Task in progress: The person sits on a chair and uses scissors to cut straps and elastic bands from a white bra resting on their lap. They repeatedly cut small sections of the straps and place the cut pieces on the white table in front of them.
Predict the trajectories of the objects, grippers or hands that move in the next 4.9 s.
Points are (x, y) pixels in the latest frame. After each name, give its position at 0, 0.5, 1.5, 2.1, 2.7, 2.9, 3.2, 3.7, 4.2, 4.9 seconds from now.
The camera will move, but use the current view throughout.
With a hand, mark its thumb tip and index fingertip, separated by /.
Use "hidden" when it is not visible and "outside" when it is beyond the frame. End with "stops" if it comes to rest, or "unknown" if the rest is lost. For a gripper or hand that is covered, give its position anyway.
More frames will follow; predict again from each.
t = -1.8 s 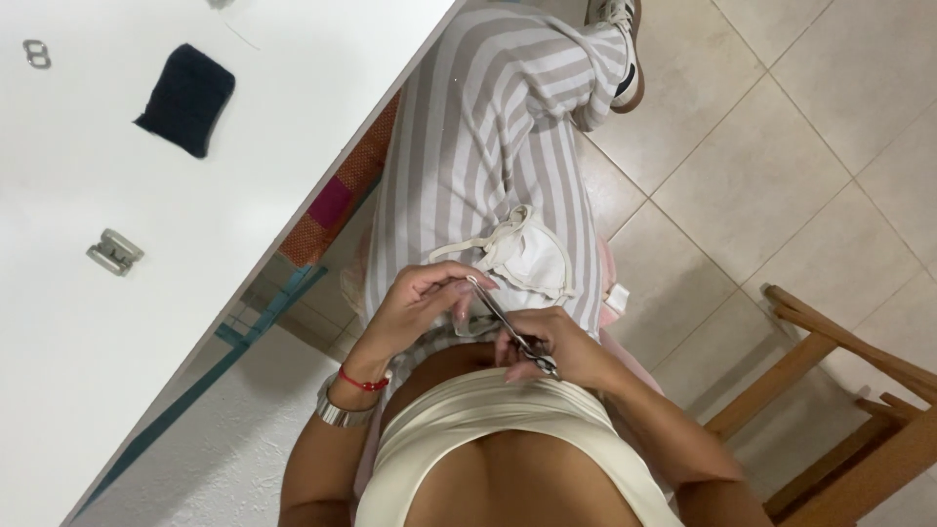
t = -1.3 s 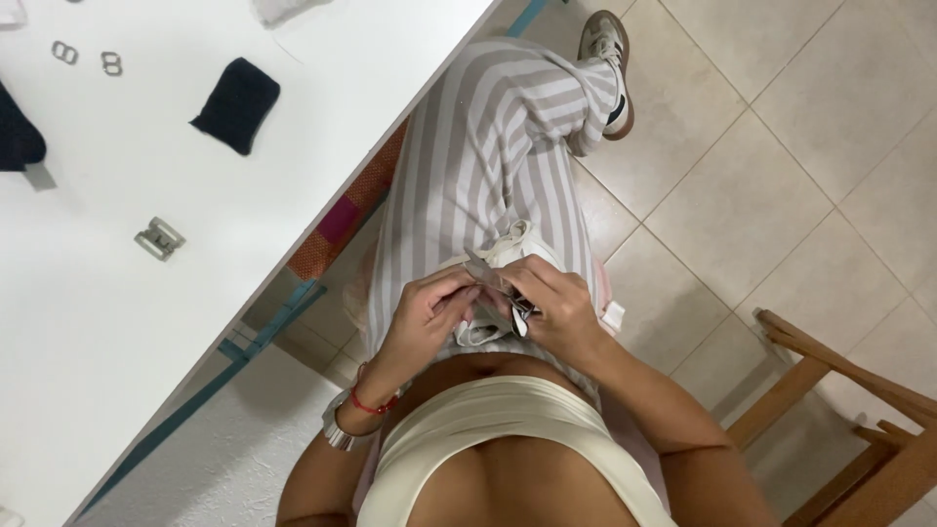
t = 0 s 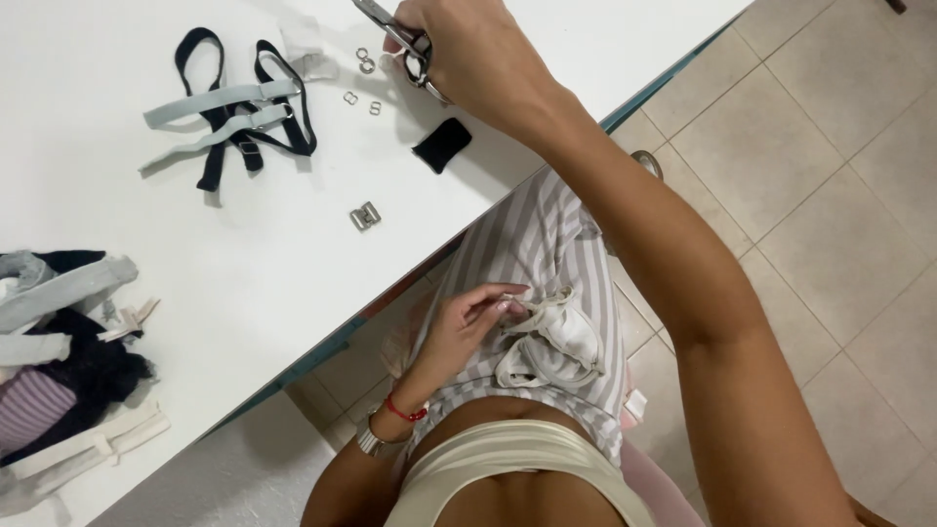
metal scissors: (400, 37) (546, 312) (539, 316) (574, 304) (555, 325) (559, 330) (545, 325) (587, 336) (550, 315) (563, 325)
white bra: (553, 341) (543, 327) (621, 292) (556, 345) (609, 304) (616, 307) (615, 307) (592, 305) (613, 300) (612, 300)
left hand: (506, 306)/(523, 291) (430, 256)/(445, 249) (520, 347)/(525, 337) (442, 344)/(444, 342) (495, 319)/(507, 277) (502, 332)/(513, 282) (512, 317)/(523, 296) (500, 317)/(506, 308) (520, 317)/(533, 291) (521, 331)/(536, 315)
right hand: (448, 54)/(395, 53) (502, 303)/(522, 289) (518, 339)/(517, 343) (549, 299)/(547, 300) (520, 328)/(529, 318) (512, 338)/(531, 325) (504, 345)/(523, 331) (546, 342)/(546, 343) (512, 332)/(512, 326) (525, 339)/(521, 335)

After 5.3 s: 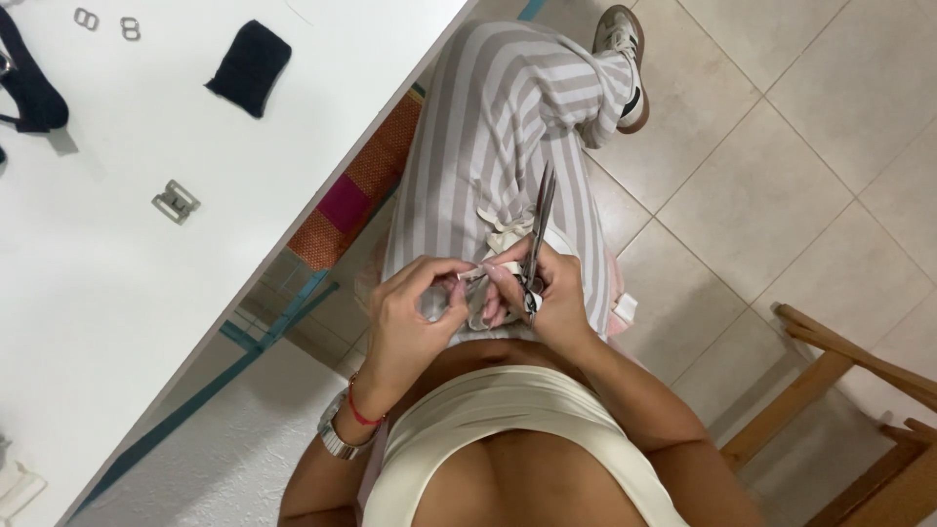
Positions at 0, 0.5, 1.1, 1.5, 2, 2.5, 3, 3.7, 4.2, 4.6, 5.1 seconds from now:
metal scissors: (536, 246) (536, 234) (551, 326) (549, 290) (522, 271) (499, 350) (497, 348) (495, 347) (493, 338) (532, 299) (506, 303)
white bra: (527, 249) (514, 270) (523, 266) stops
small white strap slider: hidden hidden hidden (469, 298) (473, 292) (440, 275) (445, 279) (453, 298) (460, 303) (458, 290) (447, 296)
short white strap piece: hidden hidden hidden (457, 296) (464, 292) (436, 280) (439, 282) (448, 300) (455, 295) (461, 292) (473, 320)
left hand: (461, 287)/(469, 271) (466, 295)/(482, 288) (451, 296)/(476, 299) (443, 290)/(438, 269) (464, 293)/(468, 280) (429, 274)/(437, 282) (433, 278)/(439, 286) (451, 301)/(459, 292) (462, 310)/(461, 313) (456, 292)/(461, 282) (474, 313)/(452, 325)
right hand: (486, 272)/(485, 268) (489, 256)/(487, 254) (553, 403)/(517, 364) (496, 335)/(496, 310) (477, 299)/(476, 293) (512, 425)/(456, 383) (510, 426)/(459, 387) (509, 420)/(462, 376) (493, 419)/(476, 382) (483, 351)/(488, 326) (462, 317)/(457, 273)

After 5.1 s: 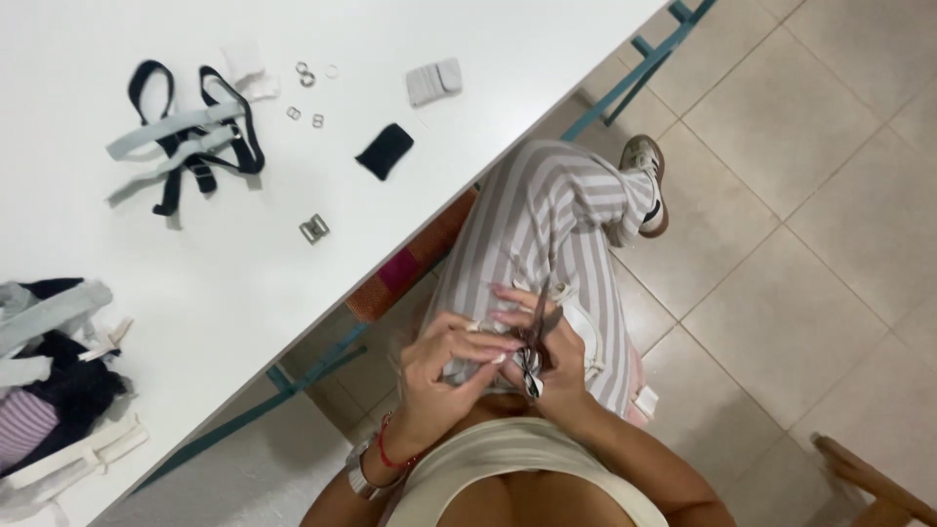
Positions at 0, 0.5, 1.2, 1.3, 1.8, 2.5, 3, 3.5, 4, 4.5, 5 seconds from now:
metal scissors: (534, 344) (532, 309) (696, 262) (675, 276) (596, 318) (604, 328) (635, 320) (644, 319) (669, 300) (777, 292) (603, 317)
white bra: (564, 325) (564, 325) (564, 325) (564, 325) (564, 325) (547, 341) (571, 326) (549, 319) (537, 316) (538, 324) (555, 297)
short white strap piece: (505, 356) (486, 330) (654, 263) (631, 286) (424, 314) hidden hidden hidden hidden hidden hidden
left hand: (505, 353)/(487, 357) (454, 339)/(457, 325) (364, 247)/(364, 212) (453, 311)/(456, 250) (369, 347)/(395, 332) (491, 338)/(496, 305) (572, 347)/(581, 306) (524, 269)/(524, 245) (493, 260)/(486, 246) (436, 259)/(430, 247) (584, 257)/(579, 233)
right hand: (496, 351)/(496, 314) (483, 335)/(488, 324) (638, 273)/(646, 279) (617, 294)/(620, 300) (538, 357)/(546, 331) (582, 335)/(589, 309) (592, 338)/(604, 288) (606, 339)/(631, 273) (632, 311)/(654, 261) (726, 282)/(751, 264) (568, 317)/(588, 292)

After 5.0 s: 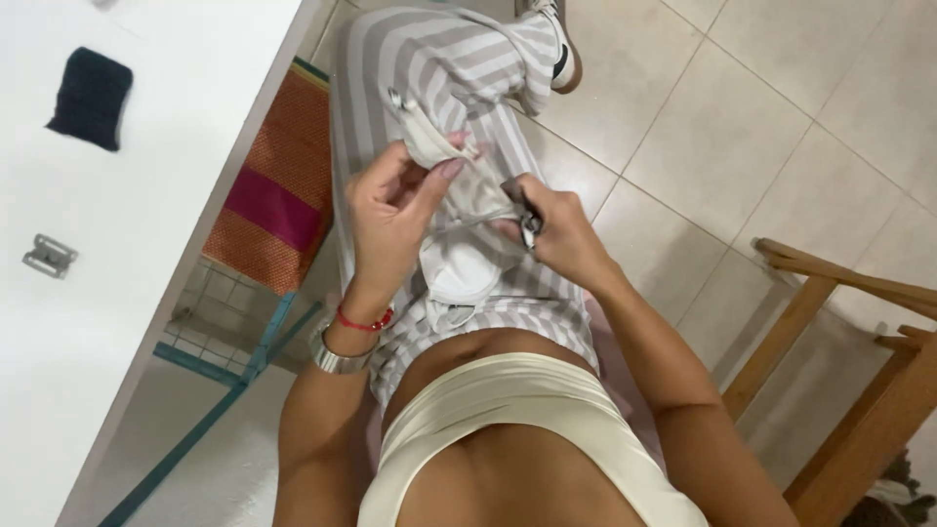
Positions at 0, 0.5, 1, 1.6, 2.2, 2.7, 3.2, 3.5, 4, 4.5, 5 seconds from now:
metal scissors: (527, 220) (690, 86) (535, 208) (560, 189) (525, 239) (514, 213) (535, 266) (556, 256) (565, 192) (529, 186) (463, 315)
white bra: (463, 220) (513, 200) (479, 262) (485, 225) (447, 273) (439, 272) (435, 253) (432, 252) (437, 248) stops
left hand: (473, 168)/(458, 138) (422, 268)/(437, 240) (443, 278)/(445, 248) (440, 277)/(446, 253) (396, 303)/(419, 265) (414, 292)/(415, 252) (402, 267)/(400, 267) (374, 256)/(365, 265) (386, 271)/(372, 294) (408, 279)/(424, 268) (400, 259)/(411, 258)
right hand: (490, 232)/(504, 196) (632, 104)/(643, 75) (518, 241)/(522, 195) (525, 223)/(546, 201) (491, 251)/(491, 215) (472, 253)/(500, 238) (470, 246)/(489, 257) (495, 230)/(515, 244) (510, 205)/(544, 208) (494, 201)/(515, 187) (464, 380)/(455, 344)

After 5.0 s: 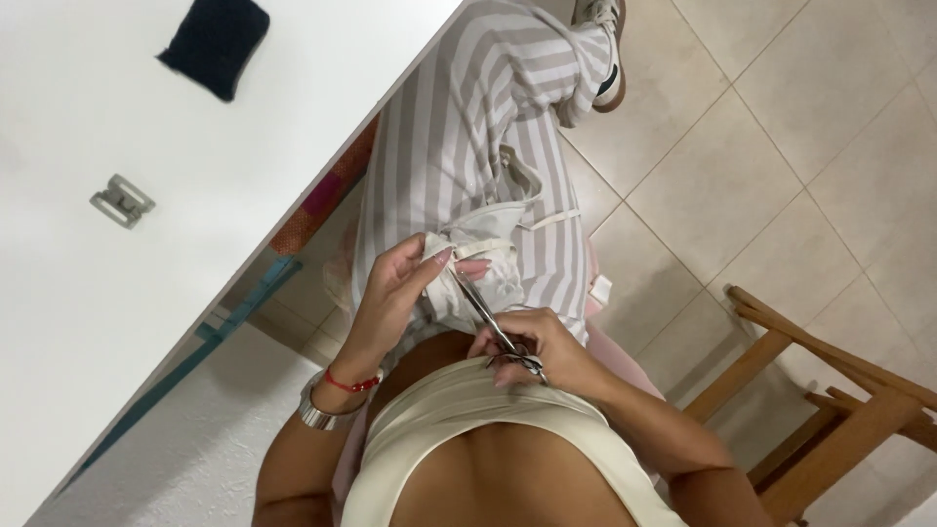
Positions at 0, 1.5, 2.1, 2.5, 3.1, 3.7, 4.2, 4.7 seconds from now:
metal scissors: (495, 325) (496, 326) (499, 322) (500, 317) (516, 338) (548, 301) (573, 249) (537, 236)
white bra: (480, 256) (482, 258) (483, 259) (491, 252) (474, 250) (478, 250) (478, 249) (510, 267)
left hand: (440, 254)/(449, 255) (459, 267)/(456, 278) (452, 264)/(482, 261) (479, 285)/(511, 246) (498, 302)/(492, 319) (488, 286)/(494, 309) (481, 285)/(501, 273) (513, 262)/(517, 220)
right hand: (488, 392)/(478, 351) (485, 383)/(479, 351) (490, 388)/(480, 352) (498, 381)/(483, 352) (512, 404)/(490, 363) (491, 312)/(505, 279) (529, 268)/(529, 256) (498, 264)/(507, 238)

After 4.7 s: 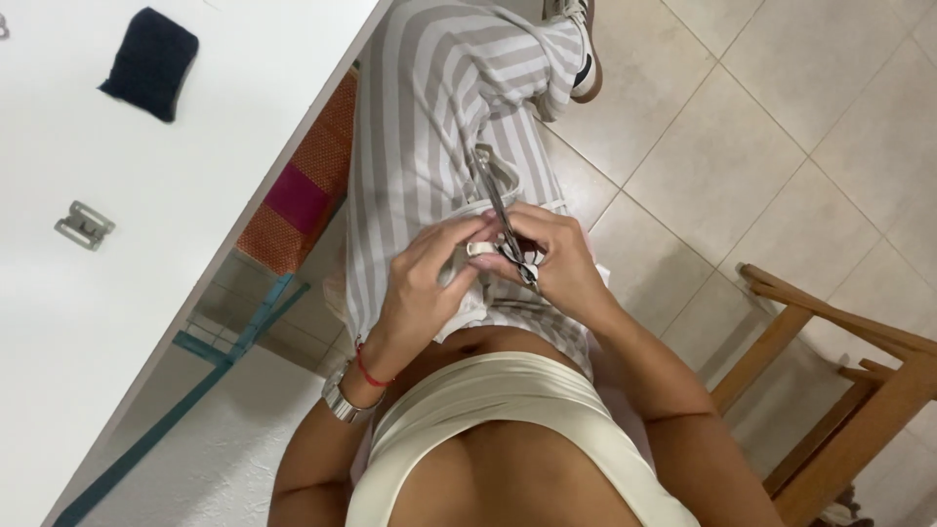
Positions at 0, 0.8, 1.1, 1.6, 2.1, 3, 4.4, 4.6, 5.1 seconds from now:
metal scissors: (507, 230) (527, 240) (501, 263) (571, 304) (529, 304) (526, 290) (538, 285) (536, 286) (566, 312)
white bra: (483, 263) (479, 249) (480, 241) (486, 241) (476, 234) (469, 230) (472, 246) stops
left hand: (488, 258)/(485, 216) (335, 264)/(349, 257) (490, 285)/(478, 278) (480, 259)/(482, 262) (498, 269)/(510, 265) (496, 272)/(510, 276) (399, 234)/(420, 200) (356, 219)/(396, 180) (348, 228)/(403, 185)
right hand: (470, 261)/(477, 235) (493, 266)/(509, 252) (483, 288)/(490, 271) (544, 340)/(539, 319) (519, 335)/(510, 333) (519, 320)/(524, 326) (534, 302)/(526, 317) (533, 304)/(525, 318) (539, 349)/(539, 321)

